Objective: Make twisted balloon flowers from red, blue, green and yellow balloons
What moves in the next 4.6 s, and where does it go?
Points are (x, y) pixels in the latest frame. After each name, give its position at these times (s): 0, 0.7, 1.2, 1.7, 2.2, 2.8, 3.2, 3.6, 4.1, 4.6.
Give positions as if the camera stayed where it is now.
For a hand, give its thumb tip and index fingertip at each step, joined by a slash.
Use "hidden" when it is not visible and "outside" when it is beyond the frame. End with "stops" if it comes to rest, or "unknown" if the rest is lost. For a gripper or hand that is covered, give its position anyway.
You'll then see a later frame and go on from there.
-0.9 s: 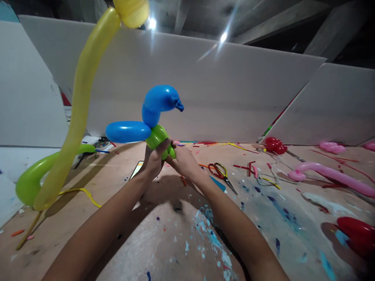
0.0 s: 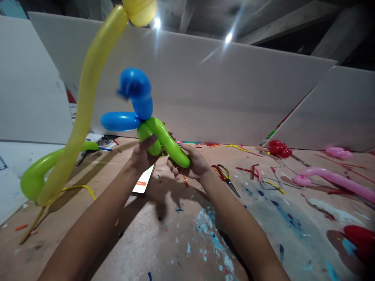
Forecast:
blue twisted balloon: (138, 105) (157, 114) (152, 111) (168, 112) (202, 114) (182, 119) (169, 126) (139, 119) (165, 114) (161, 120)
short green twisted balloon: (162, 139) (164, 139) (162, 137) (171, 145) (194, 136) (198, 136) (188, 139) (168, 147) (173, 140) (171, 153)
black smartphone: (142, 181) (142, 181) (142, 181) (142, 181) (141, 178) (138, 170) (135, 173) (133, 172) (127, 170) (127, 170)
left hand: (158, 136)/(164, 125) (174, 142)/(174, 136) (165, 134)/(169, 133) (172, 153)/(180, 154) (152, 170)/(148, 153) (145, 172)/(145, 152) (157, 161)/(155, 146) (160, 140)/(170, 132) (165, 133)/(171, 133) (166, 161)/(177, 140)
right hand: (177, 144)/(166, 156) (169, 151)/(170, 150) (168, 153)/(171, 146) (171, 159)/(171, 161) (191, 145)/(190, 146) (191, 145)/(190, 144) (184, 148)/(184, 150) (168, 166)/(167, 166) (174, 147)/(175, 148) (181, 148)/(173, 164)

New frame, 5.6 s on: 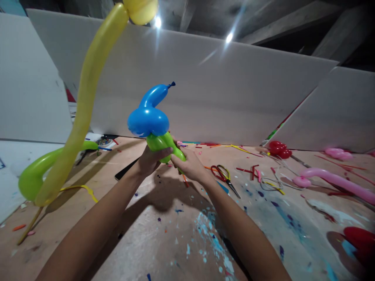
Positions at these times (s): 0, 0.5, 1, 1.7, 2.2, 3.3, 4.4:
blue twisted balloon: (149, 116) (144, 117) (145, 116) (143, 116) (162, 109) (154, 113) (164, 119)
short green twisted balloon: (164, 145) (162, 143) (162, 142) (162, 142) (164, 138) (165, 138) (173, 143)
left hand: (174, 149)/(174, 136) (173, 145)/(168, 135) (170, 141)/(170, 134) (169, 140)/(170, 131) (178, 144)/(176, 136) (176, 144)/(173, 142) (170, 149)/(169, 144)
right hand: (170, 155)/(171, 159) (171, 153)/(172, 144) (174, 154)/(178, 146) (167, 160)/(172, 150) (172, 153)/(170, 151) (174, 152)/(172, 153) (180, 152)/(180, 138)

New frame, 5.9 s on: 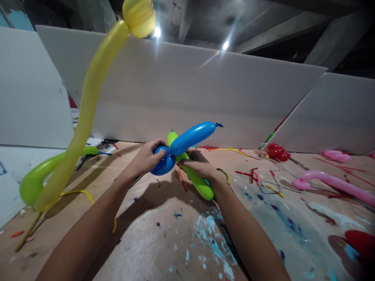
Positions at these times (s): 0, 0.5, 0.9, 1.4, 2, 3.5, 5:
blue twisted balloon: (179, 145) (176, 151) (176, 148) (179, 143) (182, 137) (190, 145) (159, 134)
short green twisted balloon: (190, 169) (190, 174) (185, 171) (186, 166) (185, 162) (183, 159) (189, 155)
left hand: (167, 150)/(170, 149) (172, 164)/(176, 154) (177, 170)/(173, 148) (174, 161)/(170, 147) (174, 156)/(177, 153) (176, 157)/(172, 144) (153, 142)/(156, 137)
right hand: (179, 162)/(174, 156) (174, 164)/(170, 162) (174, 153)/(174, 161) (177, 148)/(178, 155) (186, 142)/(184, 150) (181, 148)/(181, 141) (195, 139)/(178, 150)

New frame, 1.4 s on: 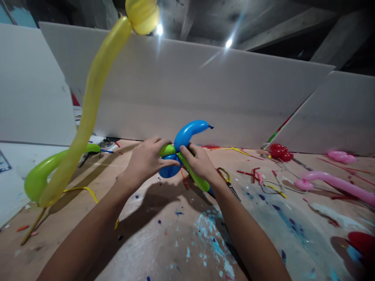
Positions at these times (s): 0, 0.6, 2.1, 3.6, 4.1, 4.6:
blue twisted balloon: (180, 142) (184, 136) (192, 144) (160, 132) (164, 161) (164, 161)
short green twisted balloon: (189, 165) (188, 160) (186, 157) (193, 153) (202, 158) (206, 160)
long yellow twisted balloon: (93, 92) (93, 92) (93, 92) (93, 92) (93, 92) (28, 99)
left hand: (176, 160)/(172, 146) (176, 155)/(179, 151) (178, 155)/(174, 142) (155, 140)/(158, 136) (108, 126)/(76, 108) (52, 145)/(46, 150)
right hand: (179, 146)/(179, 154) (187, 141)/(186, 149) (183, 147)/(183, 140) (197, 138)/(180, 148) unknown

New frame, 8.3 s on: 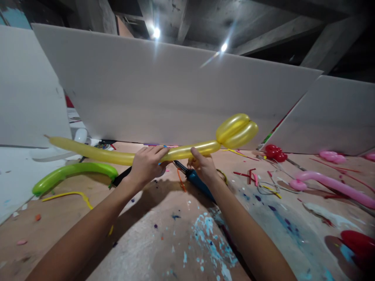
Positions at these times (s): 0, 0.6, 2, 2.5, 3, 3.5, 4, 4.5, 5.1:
long yellow twisted balloon: (158, 155) (172, 158) (162, 159) (166, 157) (168, 160) (172, 158) (167, 150) (168, 162) (165, 165)
red and yellow scissors: (223, 177) (223, 177) (223, 177) (223, 177) (223, 177) (223, 177) (223, 177) (219, 180) (217, 206)
left hand: (171, 160)/(170, 150) (168, 162)/(168, 161) (171, 161)/(167, 154) (172, 164)/(169, 150) (172, 166)/(164, 159) (169, 162)/(167, 160) (164, 155)/(161, 161) (166, 165)/(164, 168) (170, 168)/(167, 172)
right hand: (191, 148)/(191, 151) (183, 157)/(184, 153) (188, 155)/(187, 149) (188, 152)/(185, 150) (184, 152)/(183, 153) (190, 147)/(191, 149) (197, 147)/(194, 144) (219, 181)/(222, 183) (224, 193)/(210, 188)

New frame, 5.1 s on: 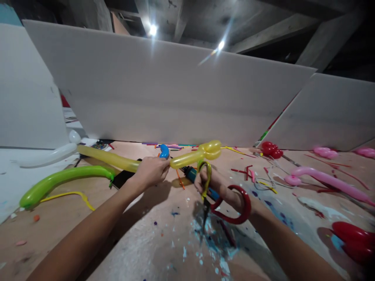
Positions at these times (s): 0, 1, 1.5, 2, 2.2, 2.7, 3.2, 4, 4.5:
long yellow twisted balloon: (164, 163) (153, 177) (152, 178) (160, 179) stops
red and yellow scissors: (216, 201) (185, 166) (185, 167) (182, 168) (181, 169) (179, 172) stops
left hand: (169, 166)/(166, 170) (173, 183)/(167, 181) (171, 181)/(165, 185) (170, 183)/(167, 184) (170, 182)/(167, 183) (172, 181)/(172, 180) (173, 181)/(171, 182) unknown
right hand: (222, 189)/(208, 184) (194, 148)/(188, 157) (194, 151)/(191, 158) (183, 156)/(185, 159) (179, 158)/(182, 162) (176, 163)/(180, 168) (174, 164)/(178, 170) (171, 165)/(175, 173) (171, 167)/(176, 174)

